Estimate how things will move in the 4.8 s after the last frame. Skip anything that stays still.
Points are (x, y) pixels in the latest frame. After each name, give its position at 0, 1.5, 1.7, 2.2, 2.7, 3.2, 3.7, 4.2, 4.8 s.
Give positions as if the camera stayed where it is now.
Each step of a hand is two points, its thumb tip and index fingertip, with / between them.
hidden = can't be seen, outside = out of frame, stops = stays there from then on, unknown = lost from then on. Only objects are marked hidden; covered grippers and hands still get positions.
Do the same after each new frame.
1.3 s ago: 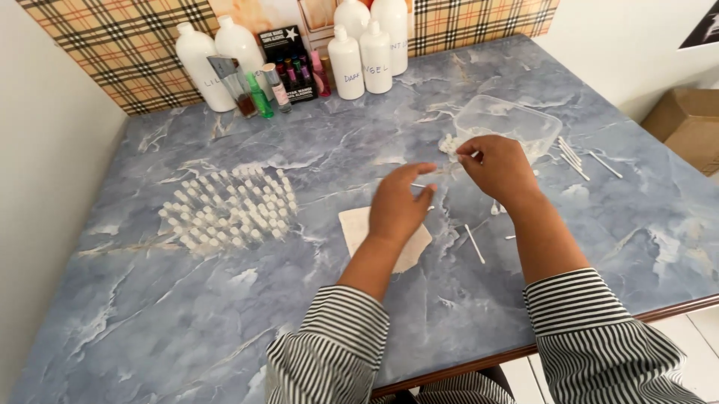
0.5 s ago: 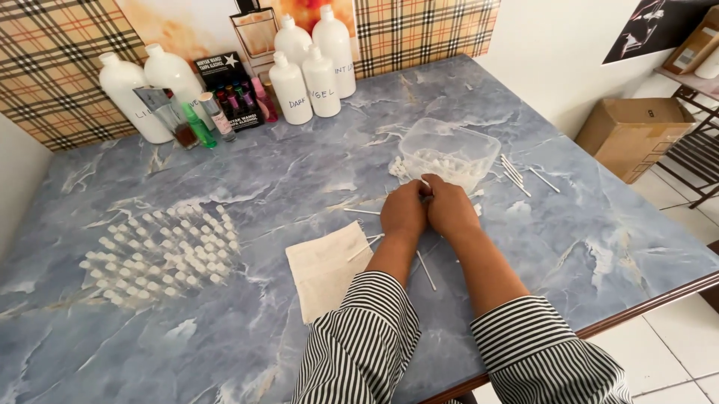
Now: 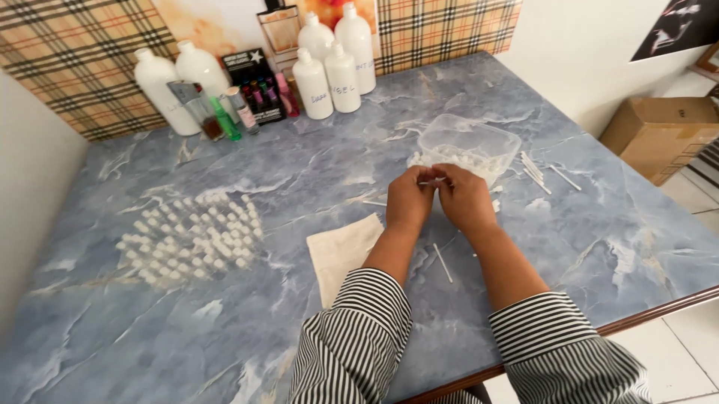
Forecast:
small clear vial with white cap: (430, 182) (329, 231) (332, 232) (336, 233) (337, 234) (338, 234) (336, 230) (338, 230) (345, 231)
white cotton swab: (377, 244) (377, 244) (377, 244) (377, 244) (377, 244) (377, 244) (382, 246) (371, 237) (358, 226)
cream cloth: (346, 256) (346, 256) (346, 256) (354, 263) (357, 263) (359, 262) stops
left hand: (436, 182)/(433, 177) (340, 233)/(337, 218) (341, 234)/(339, 219) (343, 235)/(341, 221) (344, 235)/(341, 221) (345, 235)/(343, 221) (338, 232)/(339, 216) (346, 233)/(340, 209) (351, 237)/(348, 215)
right hand: (442, 182)/(437, 167) (379, 220)/(373, 205) (379, 219)/(374, 212) (358, 235)/(355, 228) (359, 236)/(356, 228) (362, 233)/(358, 227) (389, 248)/(384, 242) (386, 235)/(385, 234) (367, 228)/(369, 224)

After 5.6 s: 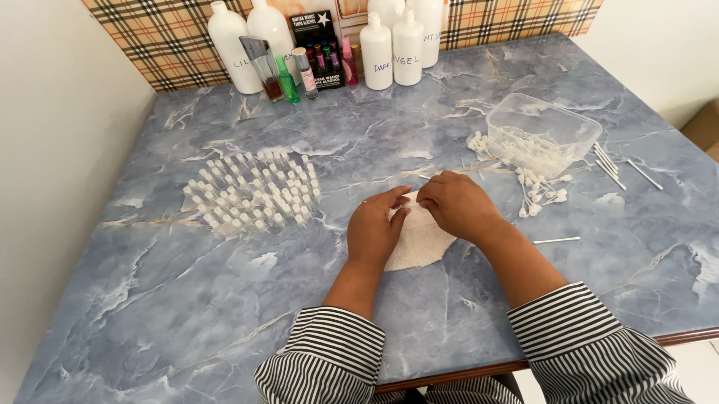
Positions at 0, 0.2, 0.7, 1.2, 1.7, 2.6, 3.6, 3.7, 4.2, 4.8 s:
small clear vial with white cap: (402, 203) (401, 203) (401, 204) (399, 204) (375, 194) (385, 179) (390, 190) (390, 190) (391, 190) (396, 168)
white cotton swab: hidden hidden hidden (413, 201) (423, 218) stops
left hand: (406, 210)/(409, 188) (406, 210)/(409, 188) (405, 210)/(408, 190) (403, 209)/(407, 191) (386, 193)/(383, 179) (386, 187)/(384, 164) (392, 196)/(391, 184) (392, 196)/(391, 185) (396, 199)/(392, 185) (388, 175)/(387, 161)
right hand: (422, 202)/(425, 202) (423, 199)/(425, 199) (424, 203)/(425, 201) (425, 201)/(426, 199) (419, 203)/(414, 190) (397, 174)/(392, 160) (398, 186)/(394, 183) (398, 186)/(393, 183) (396, 185)/(393, 181) (412, 164)/(404, 160)

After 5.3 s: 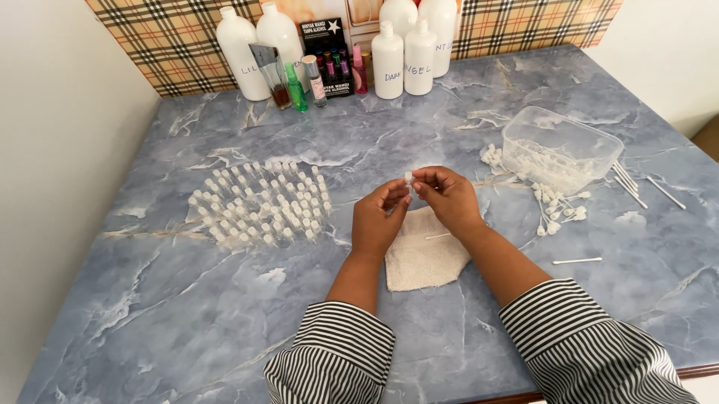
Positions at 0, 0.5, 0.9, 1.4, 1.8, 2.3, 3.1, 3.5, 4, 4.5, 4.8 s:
left hand: (410, 199)/(406, 180) (409, 197)/(405, 178) (402, 198)/(400, 177) (402, 195)/(404, 179) (405, 195)/(397, 171) (407, 196)/(403, 177) (404, 198)/(403, 177) (406, 197)/(401, 176) (396, 190)/(389, 168) (390, 190)/(384, 168) (394, 195)/(389, 171)

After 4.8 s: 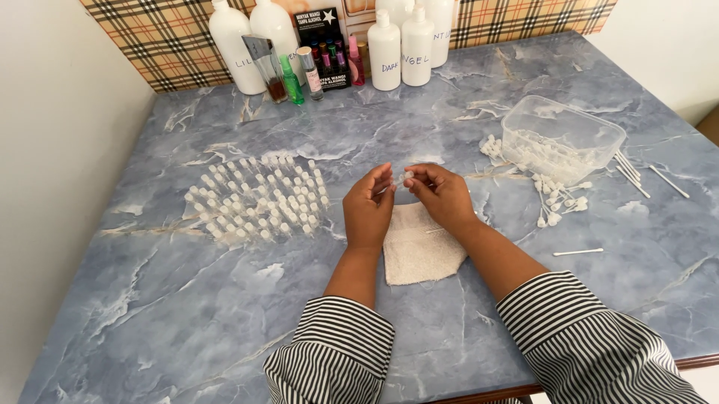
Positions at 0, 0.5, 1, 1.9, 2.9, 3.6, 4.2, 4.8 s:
small clear vial with white cap: (402, 178) (401, 175) (402, 173) (402, 177) (361, 184) (326, 224) (326, 224) hidden
left hand: (392, 188)/(387, 164) (403, 190)/(395, 166) (403, 189)/(396, 167) (402, 188)/(398, 170) (353, 201)/(353, 181) (316, 219)/(323, 217) (314, 217)/(321, 215) (307, 218)/(328, 211)
right hand: (409, 180)/(407, 169) (408, 182)/(406, 171) (410, 179)/(405, 171) (407, 184)/(404, 171) (364, 195)/(365, 184) (333, 230)/(333, 222) (335, 230)/(332, 220) (340, 221)/(339, 206)

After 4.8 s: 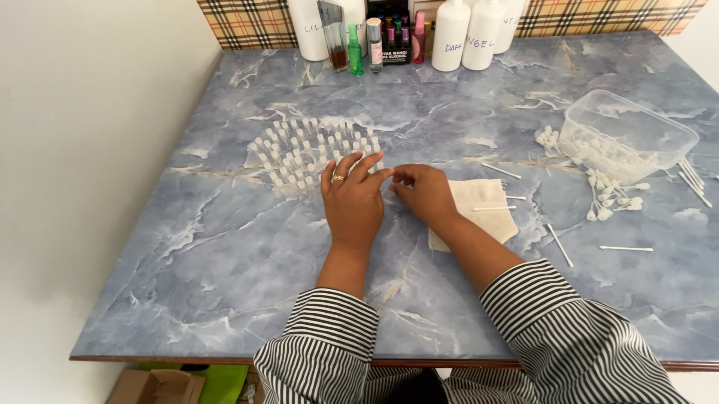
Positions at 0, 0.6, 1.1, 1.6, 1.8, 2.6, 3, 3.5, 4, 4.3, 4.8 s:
small clear vial with white cap: hidden hidden hidden hidden hidden hidden hidden (607, 105) (525, 150) (489, 177) (468, 182)
left hand: (370, 176)/(390, 172) (470, 201)/(466, 175) (467, 203)/(463, 182) (481, 184)/(477, 164) (544, 141)/(547, 119) (606, 131)/(590, 145) (613, 123)/(605, 134) (605, 108)/(617, 92) (536, 147)/(535, 131) (489, 179)/(488, 162) (475, 186)/(479, 161)
right hand: (392, 187)/(393, 174) (472, 192)/(468, 183) (470, 197)/(467, 191) (492, 175)/(487, 164) (555, 126)/(554, 115) (602, 148)/(606, 151) (602, 147)/(602, 148) (607, 122)/(615, 121) (525, 161)/(527, 160) (487, 188)/(489, 185) (484, 187)/(482, 179)

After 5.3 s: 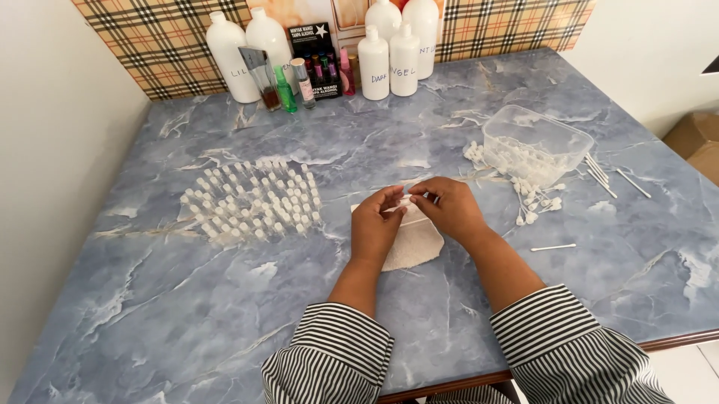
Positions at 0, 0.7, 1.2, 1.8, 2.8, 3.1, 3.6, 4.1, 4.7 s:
small clear vial with white cap: (400, 202) (406, 187) (409, 187) (408, 186) (403, 185) (400, 187) (406, 189) (405, 184) (394, 200)
left hand: (405, 209)/(403, 187) (404, 204)/(396, 179) (409, 200)/(404, 179) (405, 195)/(402, 178) (399, 193)/(386, 176) (396, 192)/(385, 177) (412, 199)/(404, 183) (400, 200)/(395, 185) (401, 203)/(400, 188)
right hand: (416, 198)/(412, 189) (417, 193)/(414, 181) (416, 192)/(415, 173) (407, 200)/(408, 172) (413, 192)/(408, 175) (416, 187)/(410, 174) (412, 189)/(411, 174) (422, 190)/(422, 177) (426, 219)/(425, 218)

